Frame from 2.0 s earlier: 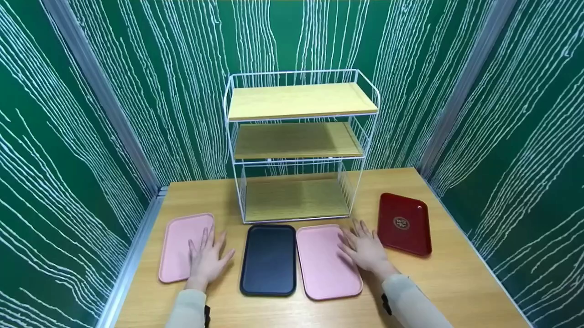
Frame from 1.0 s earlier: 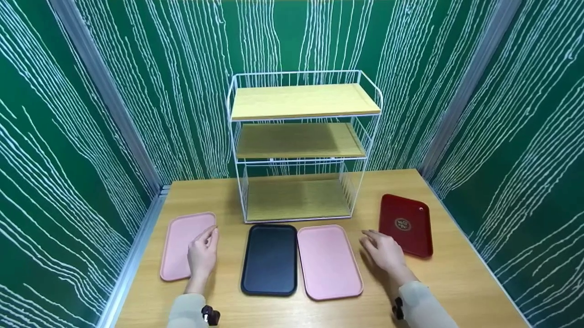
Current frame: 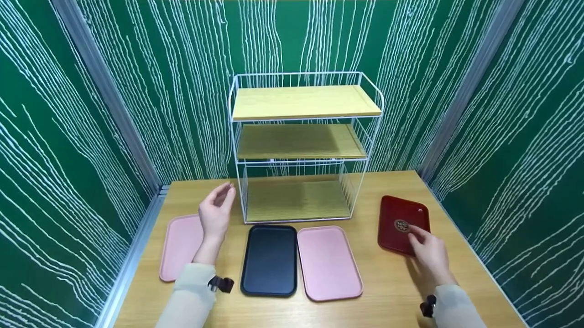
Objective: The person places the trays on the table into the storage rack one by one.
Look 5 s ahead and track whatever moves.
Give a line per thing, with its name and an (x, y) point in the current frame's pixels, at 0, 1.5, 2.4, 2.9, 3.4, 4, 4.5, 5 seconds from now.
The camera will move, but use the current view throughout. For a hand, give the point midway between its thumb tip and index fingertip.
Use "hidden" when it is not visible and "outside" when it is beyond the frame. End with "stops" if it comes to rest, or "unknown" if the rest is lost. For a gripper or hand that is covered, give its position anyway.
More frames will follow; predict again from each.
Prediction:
left hand: (244, 184) (247, 132) (247, 135) stops
right hand: (421, 227) (442, 240) (439, 245) stops

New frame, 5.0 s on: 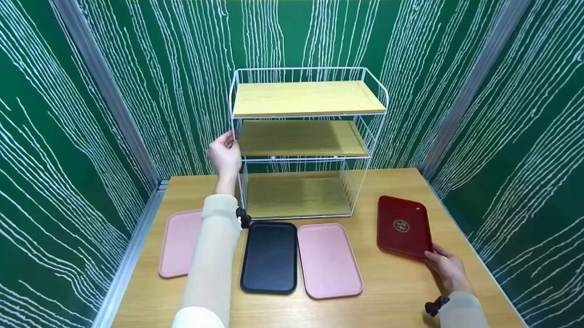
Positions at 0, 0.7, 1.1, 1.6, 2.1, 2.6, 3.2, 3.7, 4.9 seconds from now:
dark red tray with gold emblem: (403, 227) (403, 226) (402, 224) (403, 209) (404, 198) (407, 186) (413, 168) (418, 157) (389, 136)
right hand: (440, 244) (438, 244) (438, 242) (439, 229) (438, 224) (438, 212) (446, 199) (452, 190) (428, 171)

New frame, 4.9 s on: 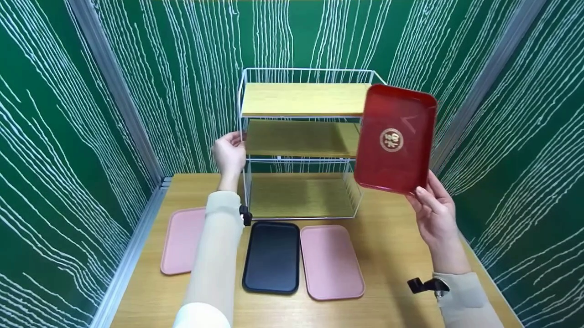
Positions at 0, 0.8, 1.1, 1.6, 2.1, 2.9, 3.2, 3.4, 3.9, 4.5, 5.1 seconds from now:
dark red tray with gold emblem: (395, 139) (350, 136) (341, 135) (327, 124) (325, 116) (324, 108) (323, 105) (324, 104) (322, 102) stops
right hand: (434, 175) (394, 165) (384, 162) (374, 147) (374, 132) (371, 118) (371, 115) (370, 113) (366, 112) (362, 115) (361, 113)

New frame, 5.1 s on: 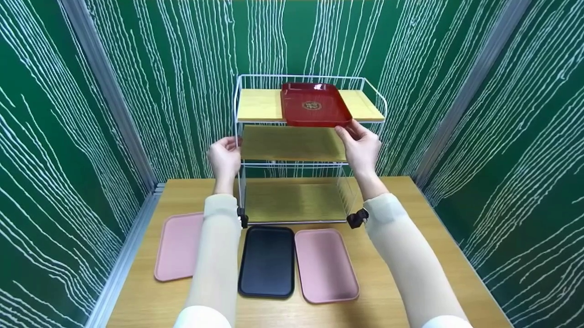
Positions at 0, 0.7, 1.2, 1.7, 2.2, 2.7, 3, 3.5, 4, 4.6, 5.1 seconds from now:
right hand: (353, 118) (353, 118) (355, 123) (354, 149) (353, 205) (355, 239) (358, 250) (361, 261) (364, 268) stops

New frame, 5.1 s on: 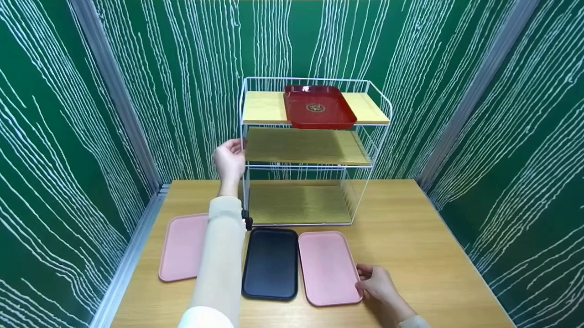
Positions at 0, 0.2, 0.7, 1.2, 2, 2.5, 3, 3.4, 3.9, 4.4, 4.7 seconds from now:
pink plastic tray: (330, 268) (330, 268) (331, 268) (333, 269) (335, 265) (336, 261) (337, 249) (335, 241) (336, 232) (336, 225) (335, 220)
right hand: (369, 274) (369, 275) (371, 275) (372, 275) (375, 271) (377, 269) (377, 262) (374, 254) (375, 243) (377, 236) (376, 231)

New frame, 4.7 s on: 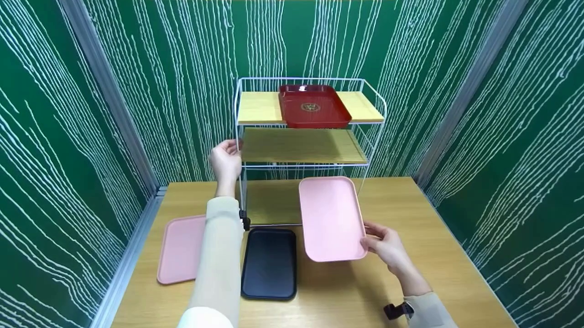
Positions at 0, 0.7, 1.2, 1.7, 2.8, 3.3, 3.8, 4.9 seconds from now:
pink plastic tray: (332, 219) (330, 210) (327, 201) (324, 183) (315, 160) (313, 158) stops
right hand: (373, 229) (372, 220) (369, 212) (364, 195) (354, 168) (354, 163) (353, 169) (348, 172)

